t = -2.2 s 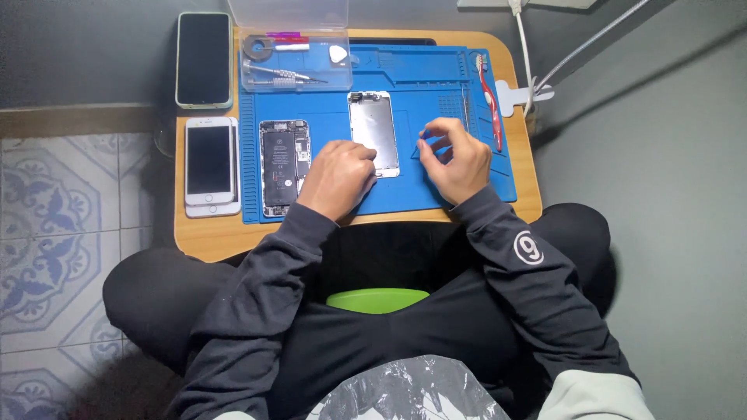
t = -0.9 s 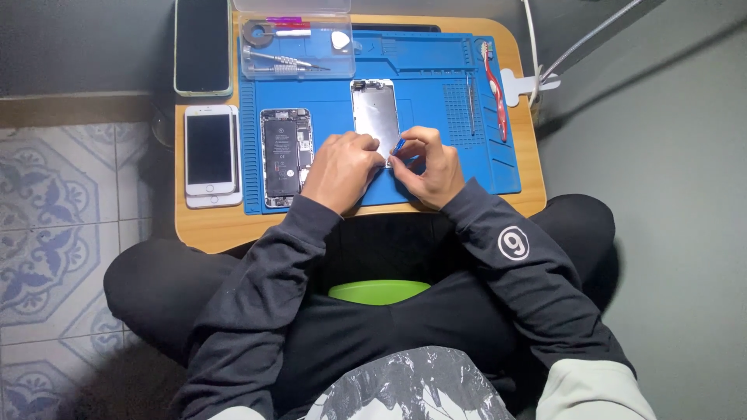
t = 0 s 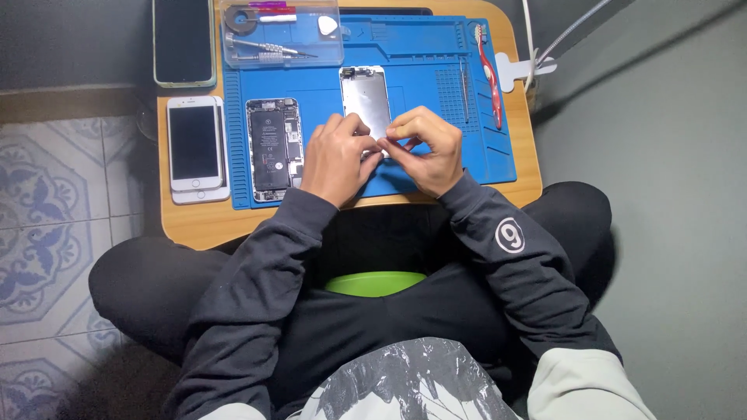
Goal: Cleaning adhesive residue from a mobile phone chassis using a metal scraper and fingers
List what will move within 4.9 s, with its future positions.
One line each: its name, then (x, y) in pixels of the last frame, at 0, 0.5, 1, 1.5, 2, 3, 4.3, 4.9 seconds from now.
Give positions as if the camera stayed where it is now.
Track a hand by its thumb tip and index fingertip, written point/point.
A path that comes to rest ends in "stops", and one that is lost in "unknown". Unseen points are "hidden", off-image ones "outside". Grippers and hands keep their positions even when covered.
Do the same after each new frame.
small blue screwdriver: hidden hidden hidden hidden hidden (386, 139) (389, 136) (401, 126)
right hand: (381, 135)/(388, 137) (377, 142)/(382, 140) (382, 140)/(384, 140) (382, 139)/(378, 136) (385, 138)/(379, 127) (384, 139)/(379, 122) (385, 138)/(379, 114) (400, 126)/(401, 98)

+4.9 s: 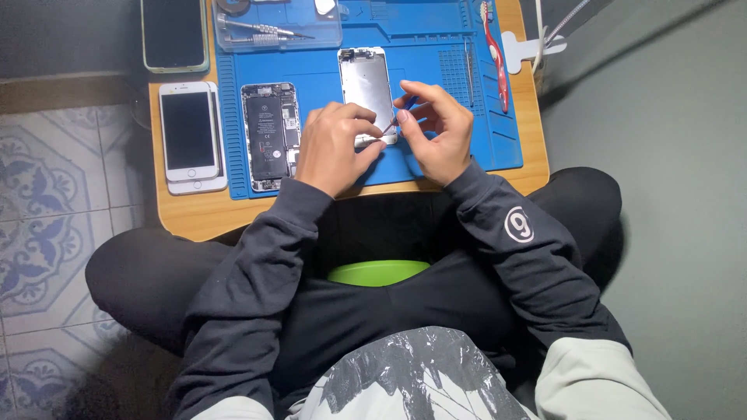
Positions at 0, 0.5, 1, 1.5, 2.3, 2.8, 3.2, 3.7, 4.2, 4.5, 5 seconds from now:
small blue screwdriver: (403, 111) (405, 111) (419, 100) (350, 34) (295, 18) (262, 9) stops
curved metal tweezers: (469, 73) (469, 73) (469, 73) (469, 73) (469, 73) (469, 73) (464, 70) (458, 67) (452, 63) (459, 60) (449, 53)
left hand: (380, 142)/(377, 138) (383, 135)/(380, 138) (377, 131)/(379, 135) (385, 125)/(379, 132) (367, 95)/(365, 98) (378, 111)/(372, 120) (375, 115)/(378, 117) (378, 119)/(379, 125) (382, 120)/(378, 128) stops
right hand: (402, 111)/(402, 81) (403, 110)/(405, 80) (417, 96)/(427, 71) (354, 35)/(357, 33) (277, 15)/outside (455, 70)/(467, 58) (470, 73)/(467, 67) (460, 75)/(454, 76) (443, 65)/(442, 68) (446, 75)/(448, 72) (435, 70)/(438, 71)

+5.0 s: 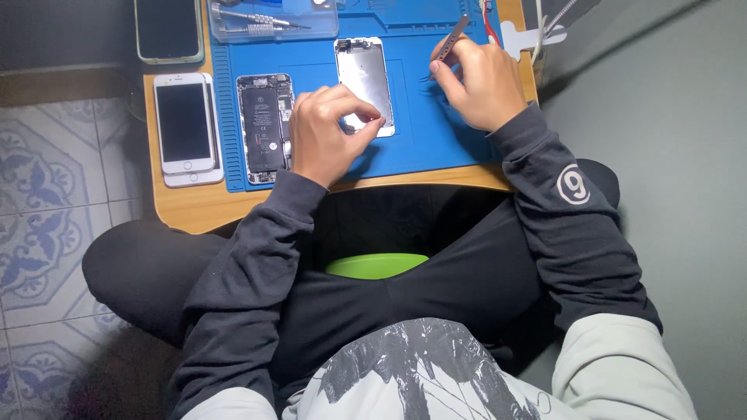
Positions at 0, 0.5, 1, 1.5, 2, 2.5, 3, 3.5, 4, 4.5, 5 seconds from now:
curved metal tweezers: (448, 44) (433, 62) (425, 70) (423, 72) stops
right hand: (434, 62)/(437, 62) (415, 78)/(412, 80) (408, 87)/(405, 87) (404, 90)/(400, 90) (401, 89)/(398, 92) (402, 87)/(400, 91) (403, 86)/(399, 92) stops

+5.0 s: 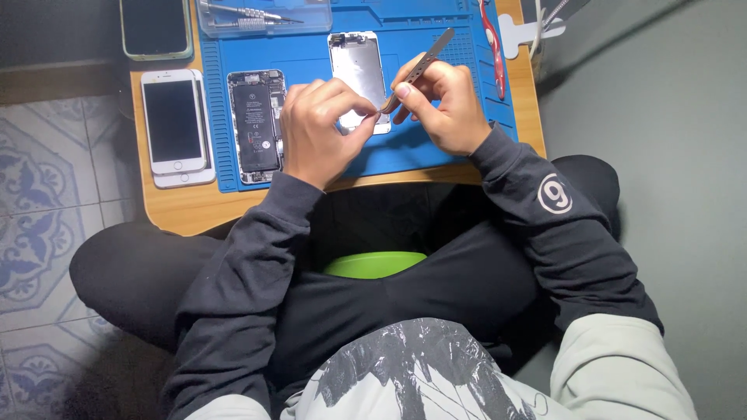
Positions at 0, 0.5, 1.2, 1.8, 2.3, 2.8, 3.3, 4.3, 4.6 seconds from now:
curved metal tweezers: (418, 70) (420, 69) (419, 69) (419, 70) (418, 70) (418, 70) (418, 70) (468, 17) outside
left hand: (372, 107)/(367, 118) (376, 106)/(369, 118) (369, 107)/(368, 118) (371, 106)/(366, 119) (370, 108)/(368, 118) (372, 109)/(365, 119) (369, 107)/(368, 118) (370, 128)/(361, 125) (371, 128)/(362, 126)
right hand: (397, 86)/(392, 92) (397, 86)/(393, 91) (396, 87)/(392, 91) (395, 87)/(393, 91) (397, 86)/(392, 90) (395, 88)/(392, 92) (395, 88)/(392, 92) (450, 28)/(447, 35) (466, 5)/(474, 14)

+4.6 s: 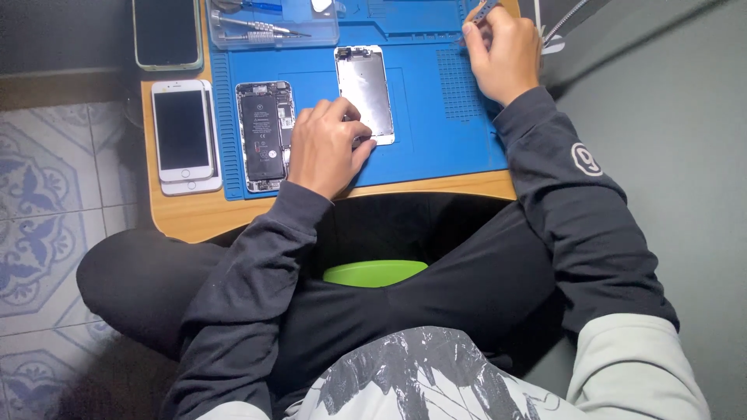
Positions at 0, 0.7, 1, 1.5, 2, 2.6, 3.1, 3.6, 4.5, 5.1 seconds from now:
curved metal tweezers: (482, 10) (476, 10) (476, 9) (489, 5) (416, 112) (409, 127) (409, 127) (409, 127) (405, 134) (401, 161)
right hand: (468, 23)/(475, 32) (465, 21)/(482, 35) (465, 21)/(481, 36) (474, 12)/(474, 17) (401, 123)/(398, 122) (393, 133)/(388, 127) (393, 130)/(388, 126) (393, 131)/(387, 127) (394, 137)/(389, 131) (389, 153)/(384, 152)

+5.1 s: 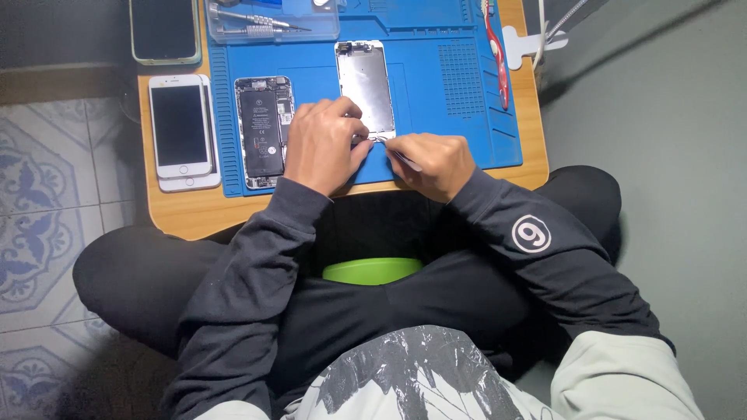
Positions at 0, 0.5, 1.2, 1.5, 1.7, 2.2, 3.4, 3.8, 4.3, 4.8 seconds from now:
curved metal tweezers: (403, 157) (402, 158) (406, 154) (403, 154) (403, 154) (406, 153) (403, 152) (402, 151) (409, 142) (391, 119)
right hand: (391, 150)/(386, 148) (391, 151)/(387, 149) (394, 145)/(389, 147) (389, 146)/(385, 144) (391, 145)/(385, 145) (392, 142)/(384, 145) (390, 145)/(385, 145) (391, 142)/(384, 143) (394, 133)/(391, 137) (394, 121)/(385, 116)

